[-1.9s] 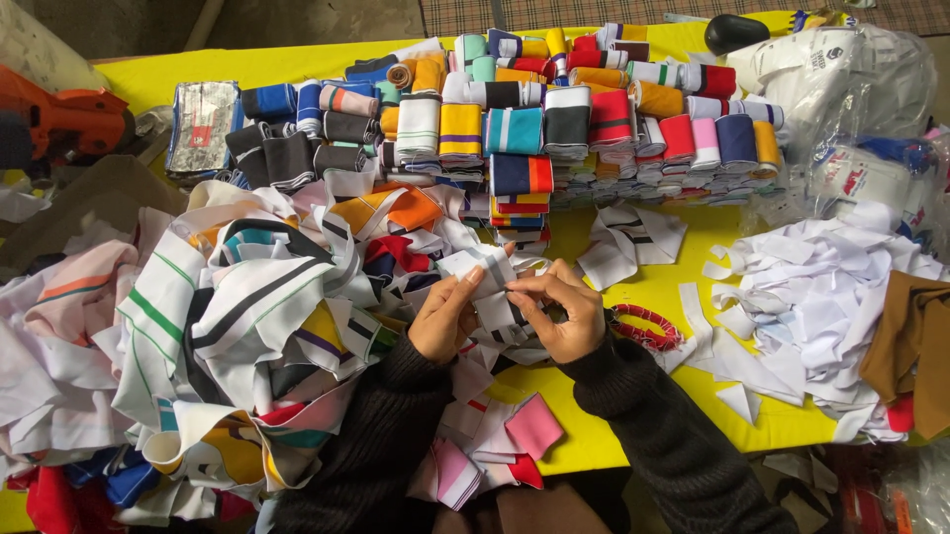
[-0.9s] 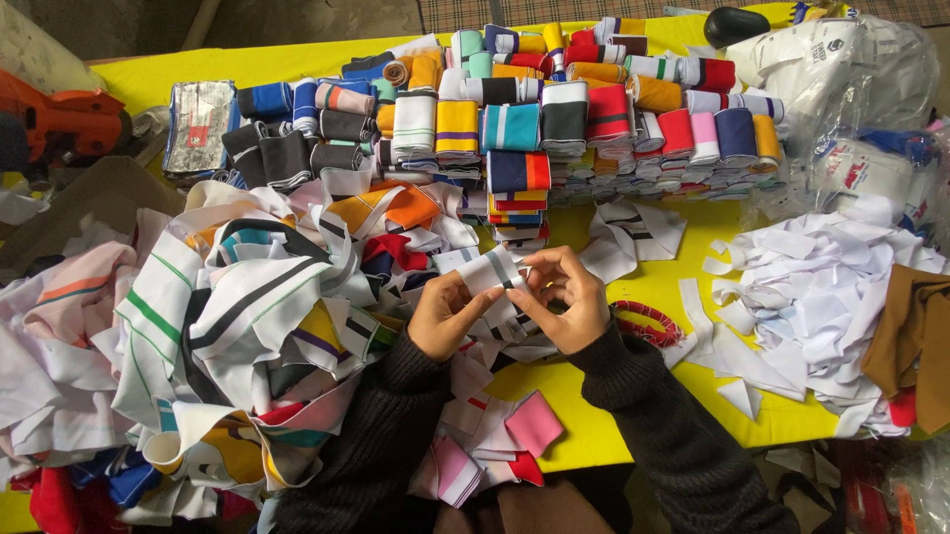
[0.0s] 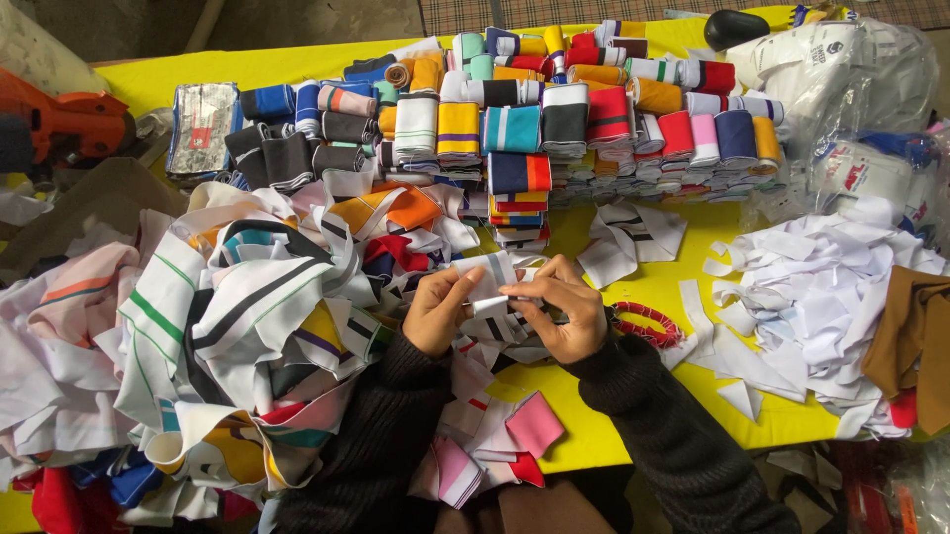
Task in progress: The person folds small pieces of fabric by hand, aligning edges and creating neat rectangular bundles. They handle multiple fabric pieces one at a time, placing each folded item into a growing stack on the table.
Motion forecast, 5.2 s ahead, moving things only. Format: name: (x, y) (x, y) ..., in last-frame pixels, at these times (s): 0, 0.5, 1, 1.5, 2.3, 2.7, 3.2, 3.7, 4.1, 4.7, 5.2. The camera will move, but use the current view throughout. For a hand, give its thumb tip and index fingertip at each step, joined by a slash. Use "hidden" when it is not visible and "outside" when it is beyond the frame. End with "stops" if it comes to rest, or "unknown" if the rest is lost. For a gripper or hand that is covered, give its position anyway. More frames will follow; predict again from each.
left hand: (473, 272)/(489, 273) (498, 289)/(509, 277) (480, 266)/(486, 252) (488, 275)/(492, 263) (480, 287)/(497, 288) (504, 291)/(508, 266) (494, 283)/(497, 264) (487, 269)/(502, 268) (477, 278)/(493, 265) (485, 278)/(486, 252) (492, 277)/(491, 250)
right hand: (514, 294)/(505, 289) (517, 289)/(519, 273) (478, 331)/(504, 242) (501, 305)/(490, 303) (522, 283)/(518, 277) (525, 277)/(535, 258) (512, 301)/(499, 289) (505, 308)/(495, 303) (518, 288)/(513, 278) (478, 330)/(528, 231) (521, 295)/(508, 275)

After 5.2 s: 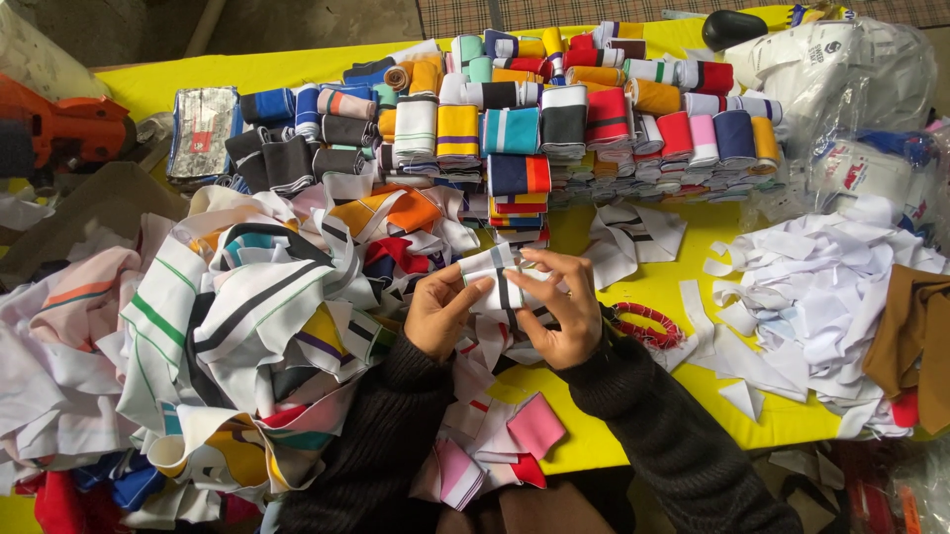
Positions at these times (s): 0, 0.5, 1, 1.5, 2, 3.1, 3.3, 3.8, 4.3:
left hand: (491, 279)/(490, 252) (485, 285)/(492, 270) (483, 283)/(496, 266) (485, 275)/(490, 251) (483, 271)/(486, 248) (470, 278)/(480, 260) (498, 287)/(497, 254) (497, 295)/(482, 239) (486, 284)/(472, 230)
right hand: (520, 296)/(507, 277) (514, 301)/(504, 298) (521, 287)/(521, 273) (492, 311)/(528, 235) (502, 308)/(520, 244) (517, 289)/(512, 282) (514, 289)/(513, 283) (508, 299)/(525, 276) (486, 330)/(496, 279)

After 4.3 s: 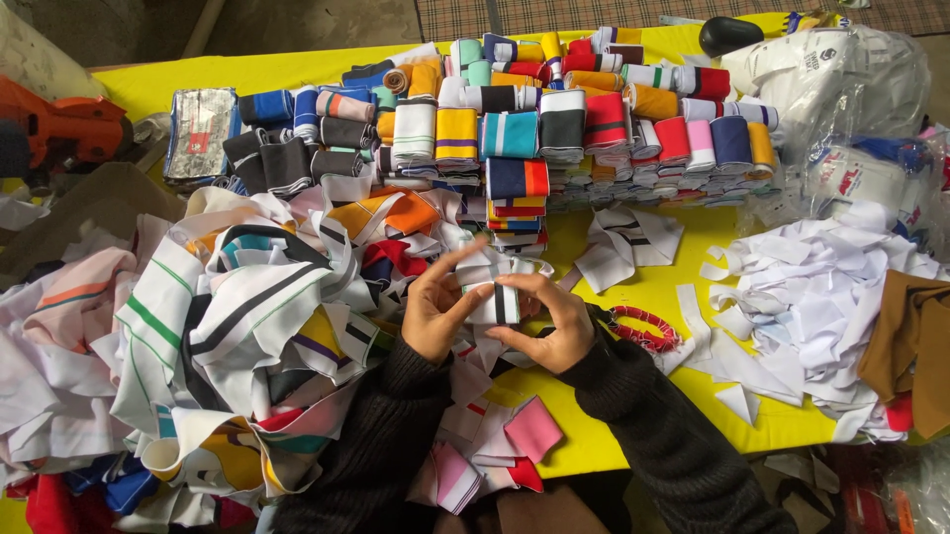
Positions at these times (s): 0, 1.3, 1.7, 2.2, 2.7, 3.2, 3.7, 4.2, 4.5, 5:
white fabric bundle with black stripe: (488, 292) (502, 291) (504, 290) (498, 286) (495, 292) (506, 289) (510, 286) (503, 284) (497, 287) (495, 292)
left hand: (488, 285)/(475, 231) (510, 304)/(516, 262) (501, 291)/(511, 254) (497, 288)/(501, 249) (493, 294)/(503, 247) (516, 305)/(516, 261) (497, 295)/(504, 260) (495, 290)/(495, 250) (497, 279)/(493, 238) (499, 294)/(498, 243)
right hand: (487, 331)/(498, 280) (521, 288)/(520, 283) (517, 290)/(526, 287) (512, 300)/(522, 285) (508, 311)/(497, 306) (521, 288)/(522, 280) (520, 291)/(533, 269) (511, 302)/(523, 272) (504, 315)/(516, 277) (516, 313)/(503, 308)

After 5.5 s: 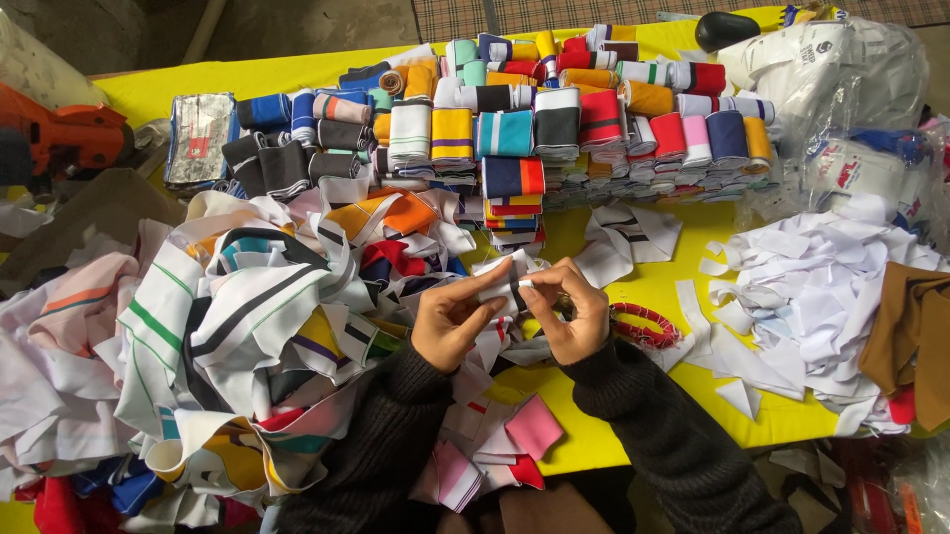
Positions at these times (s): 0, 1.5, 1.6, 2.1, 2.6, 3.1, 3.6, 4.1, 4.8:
left hand: (509, 301)/(508, 260) (491, 289)/(484, 249) (491, 290)/(484, 248) (474, 286)/(479, 253) (497, 293)/(491, 251) (492, 289)/(477, 243) stops
right hand: (526, 286)/(524, 284) (505, 307)/(498, 304) (507, 307)/(499, 306) (527, 285)/(525, 277) (516, 290)/(529, 281) (516, 293)/(505, 290) (507, 303)/(502, 281) (514, 303)/(500, 293) (508, 305)/(496, 304)

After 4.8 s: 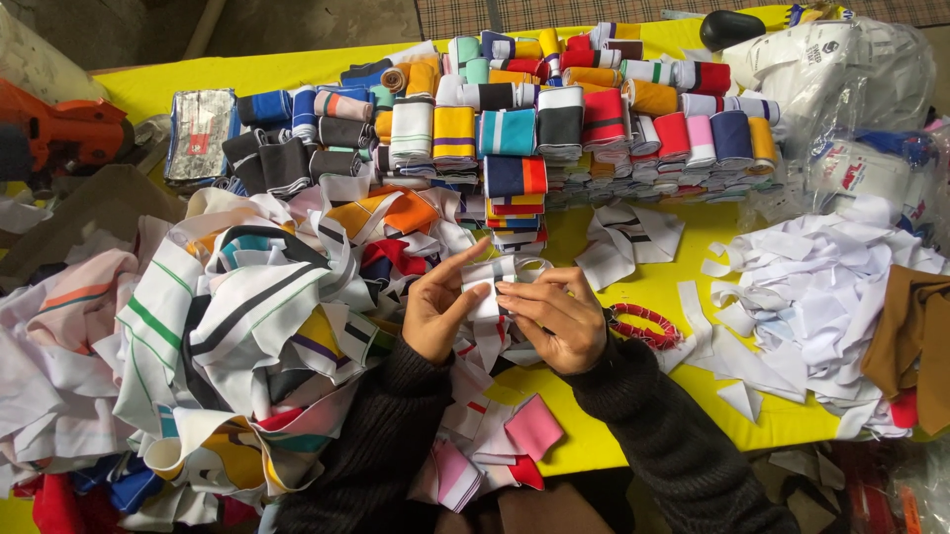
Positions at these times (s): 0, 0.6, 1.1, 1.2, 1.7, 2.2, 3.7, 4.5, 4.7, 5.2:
white fabric bundle with black stripe: (490, 288) (499, 286) (498, 286) (497, 285) (500, 285) (495, 288) (505, 289) (527, 271) (524, 274) (502, 279)
left hand: (489, 286)/(481, 236) (514, 300)/(511, 257) (495, 285)/(494, 234) (495, 287)/(489, 232) (490, 281)/(489, 237) (494, 288)/(487, 244) (499, 290)/(490, 236) (450, 260)/(468, 298) (462, 264)/(481, 248) (499, 283)/(502, 269)
right hand: (510, 304)/(498, 303) (524, 287)/(525, 279) (508, 299)/(501, 288) (506, 304)/(497, 285) (480, 333)/(548, 237) (504, 308)/(492, 311) (517, 300)/(510, 291) (542, 270)/(544, 251) (539, 271)/(538, 255) (515, 296)/(528, 269)

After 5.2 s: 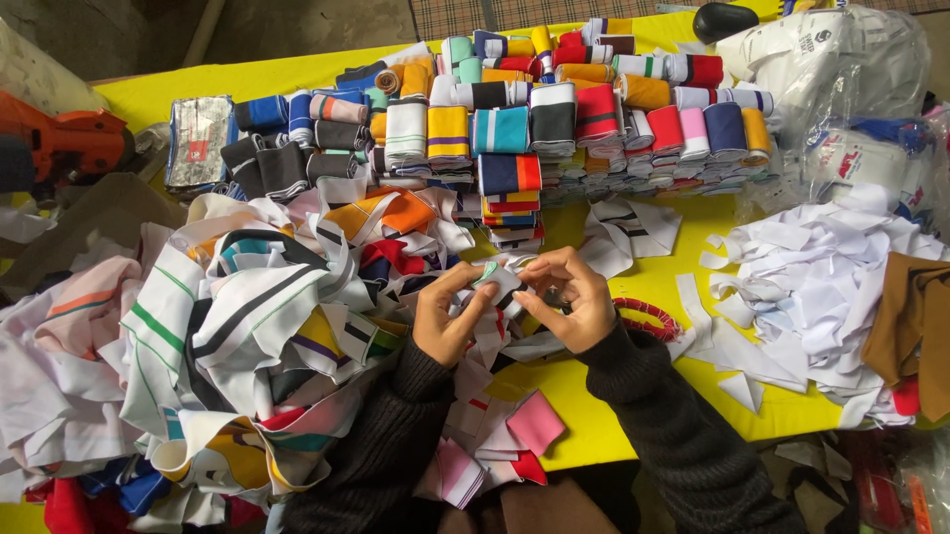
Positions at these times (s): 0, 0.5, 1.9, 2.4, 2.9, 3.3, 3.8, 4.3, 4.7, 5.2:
white fabric bundle with black stripe: (502, 282) (610, 159) (599, 141) stops
white fabric piece with red stripe: (488, 331) (488, 331) (475, 346) (557, 305) (522, 312) (506, 319) (520, 304) (508, 339) (514, 331) (515, 325)
left hand: (499, 286)/(502, 271) (471, 271)/(462, 232) (444, 271)/(457, 250) (513, 330)/(512, 335) (517, 331)/(506, 343) (517, 337)/(502, 304) (515, 341)/(527, 365) (504, 315)/(512, 341) (504, 326)/(516, 312) (516, 342)/(515, 324)
right hand: (516, 298)/(528, 270) (619, 179)/(626, 169) (489, 341)/(495, 344) (638, 269)/(608, 274) (587, 281)/(582, 261) (534, 318)/(514, 314) (569, 266)/(569, 249) (528, 308)/(522, 309) (504, 371)/(517, 362) (544, 297)/(534, 292)

